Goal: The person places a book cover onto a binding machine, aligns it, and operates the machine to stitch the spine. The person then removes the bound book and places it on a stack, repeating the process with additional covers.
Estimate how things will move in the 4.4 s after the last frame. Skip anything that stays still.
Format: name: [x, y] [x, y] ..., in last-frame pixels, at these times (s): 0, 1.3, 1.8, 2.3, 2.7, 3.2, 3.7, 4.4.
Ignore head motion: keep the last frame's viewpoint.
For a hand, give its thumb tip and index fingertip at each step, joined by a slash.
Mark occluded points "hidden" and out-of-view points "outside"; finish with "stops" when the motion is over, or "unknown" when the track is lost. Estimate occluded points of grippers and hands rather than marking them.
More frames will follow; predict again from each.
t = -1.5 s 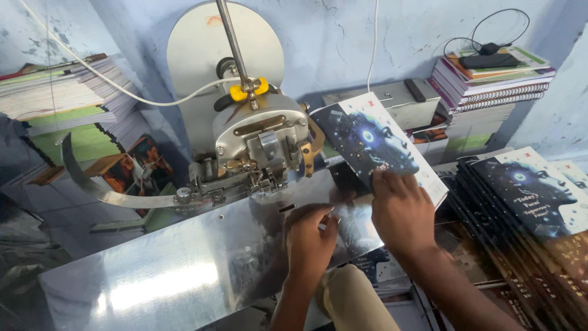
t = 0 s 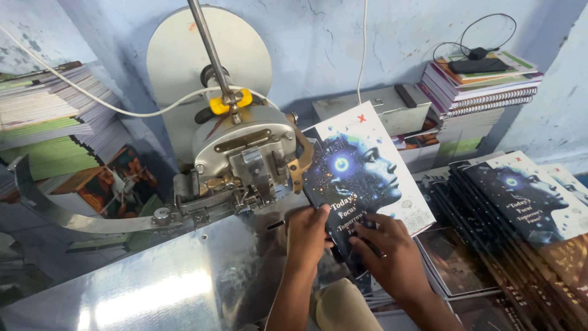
notebook with blue AI face cover: [365, 184] [372, 188] [395, 186] [445, 185] [460, 211] [431, 238] [412, 229] hidden
right hand: [356, 243]/[357, 226] [392, 240]/[385, 237] [415, 238]/[410, 229] [456, 241]/[447, 235] [474, 260]/[471, 255] [436, 273]/[437, 267] [407, 275]/[412, 273] [414, 244]/[414, 240]

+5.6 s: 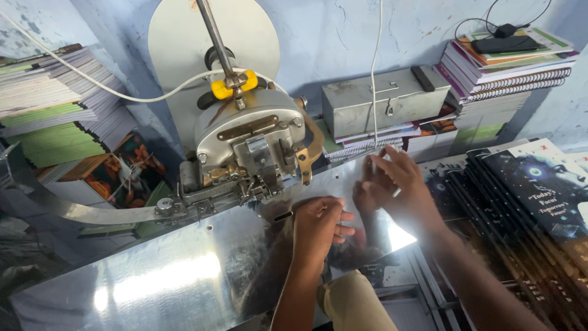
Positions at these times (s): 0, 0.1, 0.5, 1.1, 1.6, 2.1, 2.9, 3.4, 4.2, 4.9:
left hand: [340, 202]/[343, 203] [341, 202]/[345, 205] [337, 206]/[344, 210] [322, 218]/[327, 220] [293, 229]/[300, 233] [258, 241]/[269, 237] [192, 258]/[171, 249] [189, 268]/[176, 256] [160, 292]/[146, 268] outside
right hand: [369, 189]/[375, 159] [364, 187]/[374, 155] [339, 189]/[334, 166] [328, 186]/[332, 167] [327, 187]/[332, 166] [324, 188]/[331, 168] [303, 223]/[300, 194] [275, 245]/[262, 218] [223, 265]/[217, 230] [215, 264]/[215, 229]

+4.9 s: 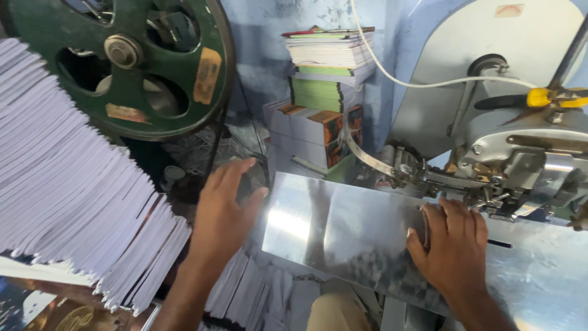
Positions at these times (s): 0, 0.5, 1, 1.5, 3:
left hand: [262, 192]/[251, 160] [175, 189]/[157, 159] [13, 153]/outside outside outside
right hand: [411, 232]/[428, 205] [410, 231]/[428, 204] [411, 230]/[431, 207] [411, 230]/[430, 208] [207, 188]/[207, 184]

